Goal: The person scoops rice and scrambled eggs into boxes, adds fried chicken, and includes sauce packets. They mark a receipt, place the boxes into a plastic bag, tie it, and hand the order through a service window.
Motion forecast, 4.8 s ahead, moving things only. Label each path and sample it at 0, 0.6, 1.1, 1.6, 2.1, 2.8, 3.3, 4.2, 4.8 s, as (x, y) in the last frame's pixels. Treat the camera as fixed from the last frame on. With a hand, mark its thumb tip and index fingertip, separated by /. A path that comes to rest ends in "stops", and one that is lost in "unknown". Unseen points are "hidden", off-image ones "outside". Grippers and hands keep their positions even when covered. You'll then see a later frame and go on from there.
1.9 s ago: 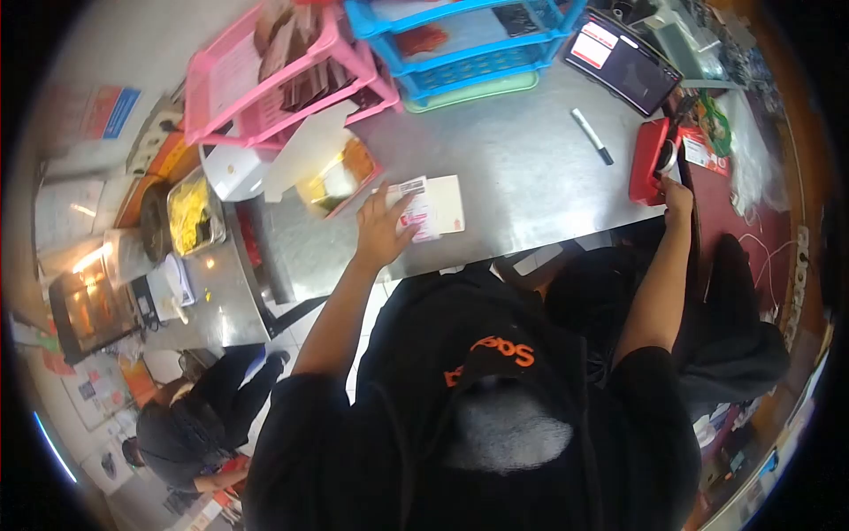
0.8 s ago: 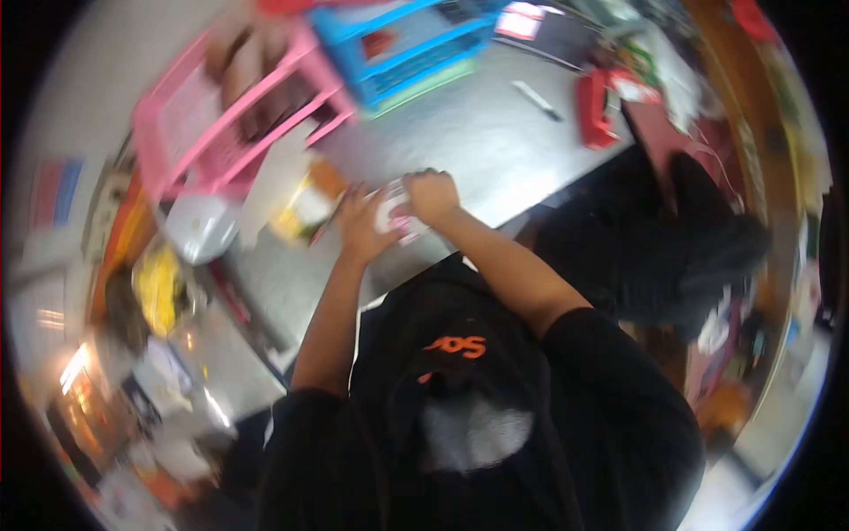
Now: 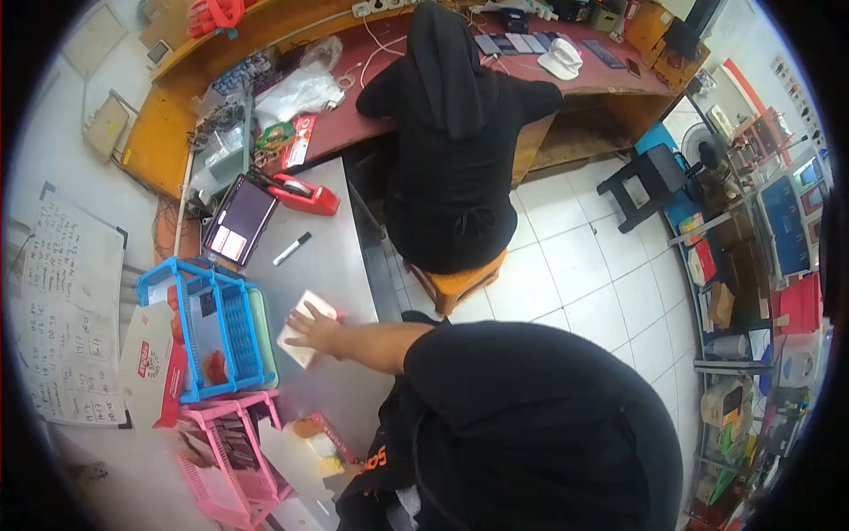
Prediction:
white and red takeout box with order label: (310, 329) (298, 313) stops
white and red takeout box with logo lid: (316, 450) (344, 419) (346, 420) (362, 401) (374, 395) (378, 403) (369, 391) (358, 386) (356, 368)
left hand: (332, 431)/(304, 429) (329, 460)/(311, 467) (311, 447)/(314, 442) (366, 436)/(339, 440) (376, 438)/(351, 439) (373, 436)/(340, 417) (357, 390)/(326, 373) (342, 374)/(301, 368) (331, 385)/(293, 383)
right hand: (326, 358)/(288, 345) (318, 400)/(304, 397) (307, 398)/(299, 396) (343, 396)/(327, 396) (381, 398)/(335, 392) (366, 406)/(328, 413) (352, 368)/(326, 361) (343, 192)/(351, 194) (330, 381)/(335, 370)

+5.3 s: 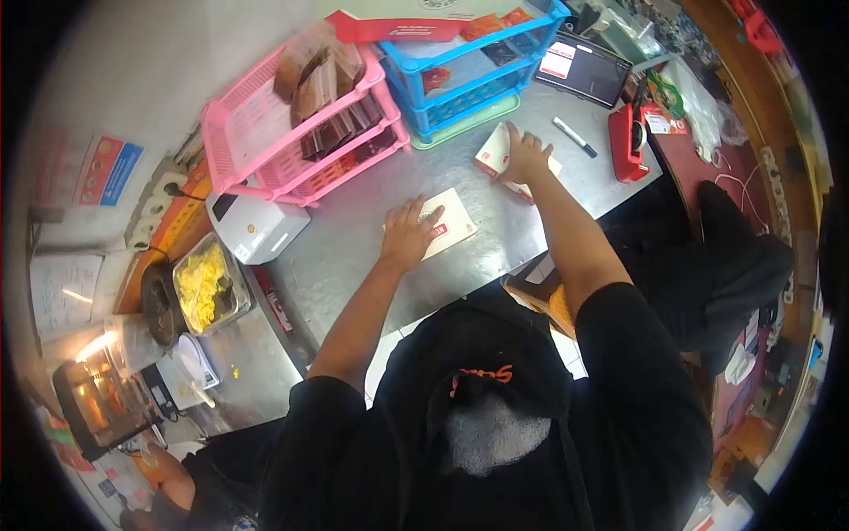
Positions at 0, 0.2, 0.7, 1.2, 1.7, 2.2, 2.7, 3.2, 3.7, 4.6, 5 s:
white and red takeout box with order label: (515, 162) (500, 170) (422, 231) (522, 178) stops
clear plastic carrier bag: hidden hidden hidden hidden hidden (695, 123) (691, 124) (688, 128) (696, 116) (687, 139) (538, 221)
left hand: (435, 240)/(442, 212) (391, 240)/(378, 221) (394, 230)/(401, 222) (440, 175)/(434, 181) (429, 180)/(423, 185) (411, 207)/(410, 209) (421, 205)/(417, 209) (428, 211)/(423, 216) (424, 218)/(412, 221) (624, 134)/(613, 50) (469, 170)/(509, 216)
right hand: (501, 174)/(512, 121) (490, 183)/(502, 129) (459, 239)/(439, 182) (711, 119)/(715, 113) (715, 113)/(712, 119) (696, 115)/(701, 113) (697, 104)/(695, 109) (694, 114)/(695, 113) (711, 109)/(711, 108) (741, 121)/(733, 101) (572, 252)/(570, 133)

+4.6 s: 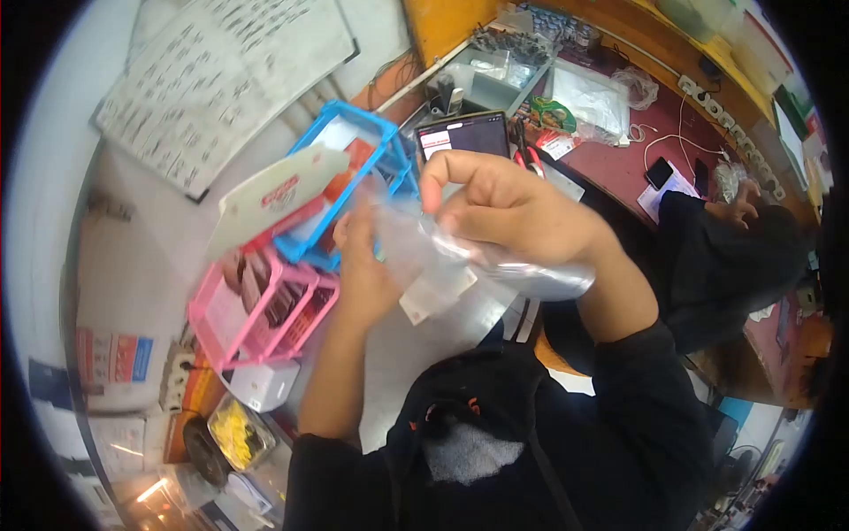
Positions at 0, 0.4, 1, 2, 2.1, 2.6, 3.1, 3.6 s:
clear plastic carrier bag: (444, 250) (336, 378) (275, 430) (359, 442) (367, 440) (336, 380) (318, 371) (308, 380)
left hand: (423, 257)/(374, 201) (267, 380)/(316, 382) (253, 431)/(297, 448) (362, 448)/(352, 449) (367, 439)/(350, 449) (312, 397)/(309, 408) (276, 411)/(280, 414) (352, 378)/(346, 362)
right hand: (447, 220)/(432, 206) (376, 384)/(345, 310) (320, 450)/(307, 436) (358, 454)/(357, 442) (365, 444)/(362, 431) (353, 356)/(355, 353) (363, 292)/(348, 272) (334, 316)/(325, 309)

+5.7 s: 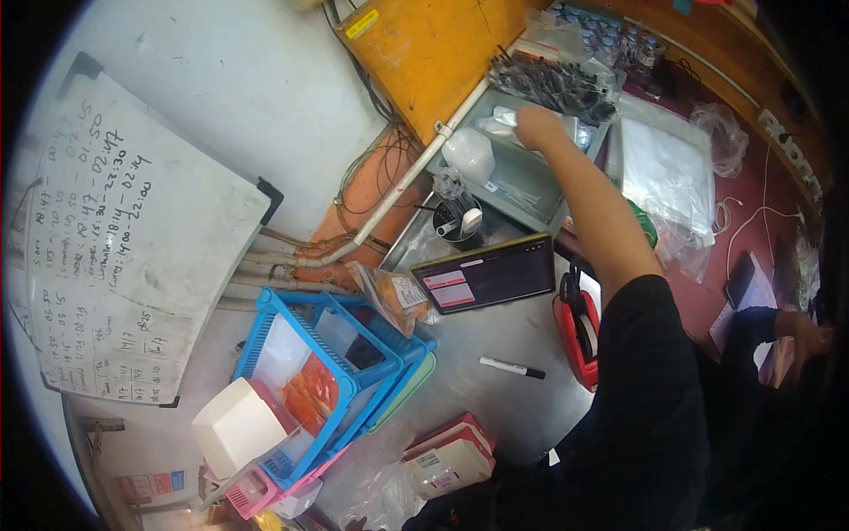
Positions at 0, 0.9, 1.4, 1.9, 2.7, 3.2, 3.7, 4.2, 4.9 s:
white and red takeout box with order label: (448, 463) (448, 463) (448, 463) (448, 463) (448, 463) (448, 463) (433, 470) (362, 491) (351, 509)
white and red takeout box with logo lid: (454, 426) (454, 426) (454, 426) (454, 426) (454, 426) (454, 426) (454, 426) (454, 426) (406, 489)
clear plastic carrier bag: (369, 494) (376, 499) (374, 500) (372, 502) (367, 504) outside outside stops
clear plastic packet of white disposables: (508, 125) (506, 54) (516, 133) (506, 128) hidden hidden hidden hidden hidden
left hand: (380, 528)/outside (377, 529)/outside (370, 529)/outside outside outside outside outside outside outside
right hand: (520, 133)/(521, 126) (533, 43)/(532, 42) (504, 117)/(512, 118) (511, 117)/(513, 111) (509, 322)/(467, 297) outside (436, 492)/(385, 461) (381, 504)/(336, 488) (403, 517)/(353, 486)

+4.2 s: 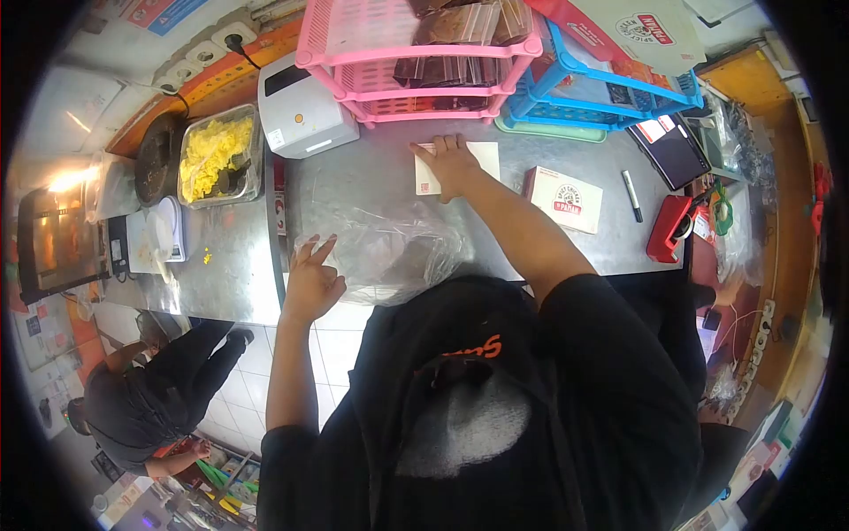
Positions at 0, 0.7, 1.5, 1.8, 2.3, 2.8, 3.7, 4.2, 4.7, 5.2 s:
white and red takeout box with order label: (456, 169) (445, 173) (445, 173) (445, 173) (455, 166) (336, 219) (369, 255) (349, 259) (371, 280) (376, 253)
white and red takeout box with logo lid: (564, 199) (533, 198) (388, 252) (375, 258) (375, 258) (375, 258) hidden hidden hidden hidden
clear plastic carrier bag: (395, 248) (384, 250) (324, 282) (348, 268) (355, 273) (316, 287) (337, 265) (333, 271) (353, 286) (376, 256)
left hand: (340, 281)/(333, 287) (316, 254)/(314, 261) (247, 296)/(275, 302) (241, 295)/(269, 274) (276, 312)/(289, 279) (263, 314)/(289, 272) (268, 264)/(262, 272) (359, 224)/(365, 229) (337, 276)/(326, 274) (400, 271)/(392, 230)
right hand: (450, 201)/(418, 144) (532, 219)/(533, 144) (386, 274)/(363, 240) (438, 273)/(422, 261) (444, 185)/(424, 138) (353, 298)/(315, 155) (450, 289)/(458, 270) (356, 273)/(333, 269) (353, 264)/(349, 261) (387, 231)/(385, 237)

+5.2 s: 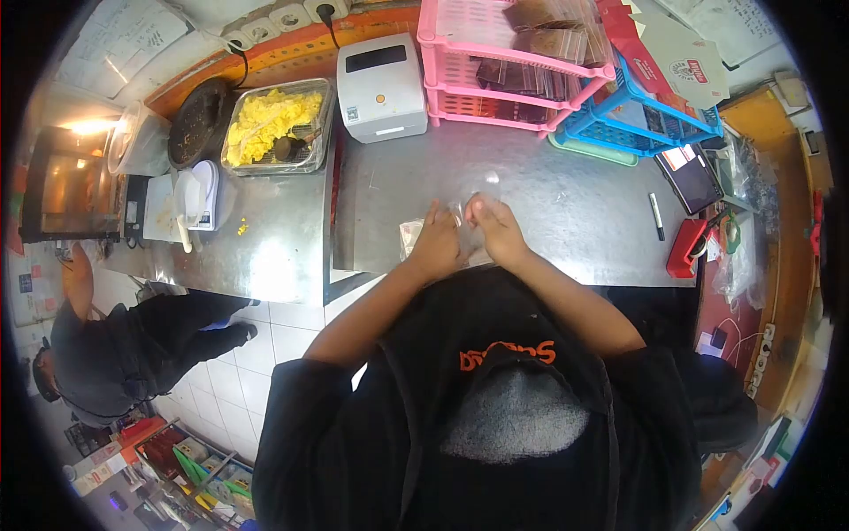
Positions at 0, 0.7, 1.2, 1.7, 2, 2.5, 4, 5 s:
white and red takeout box with order label: (438, 240) (459, 243) (485, 200) (516, 192) (470, 228) (454, 213) stops
clear plastic carrier bag: (451, 236) (456, 242) (480, 194) (558, 182) (582, 213) (547, 194) (506, 210) (496, 201)
left hand: (465, 257)/(462, 217) (505, 246)/(506, 225) (418, 190)/(480, 202) (513, 195)/(510, 137) (584, 192)/(578, 177) (535, 187)/(533, 199) (497, 199)/(480, 199) (478, 209)/(475, 203)
right hand: (477, 207)/(470, 215) (441, 252)/(449, 214) (487, 178)/(443, 162) (548, 166)/(546, 129) (576, 186)/(581, 154) (731, 178)/(728, 175) (721, 180)/(719, 180) (752, 185)/(750, 184)

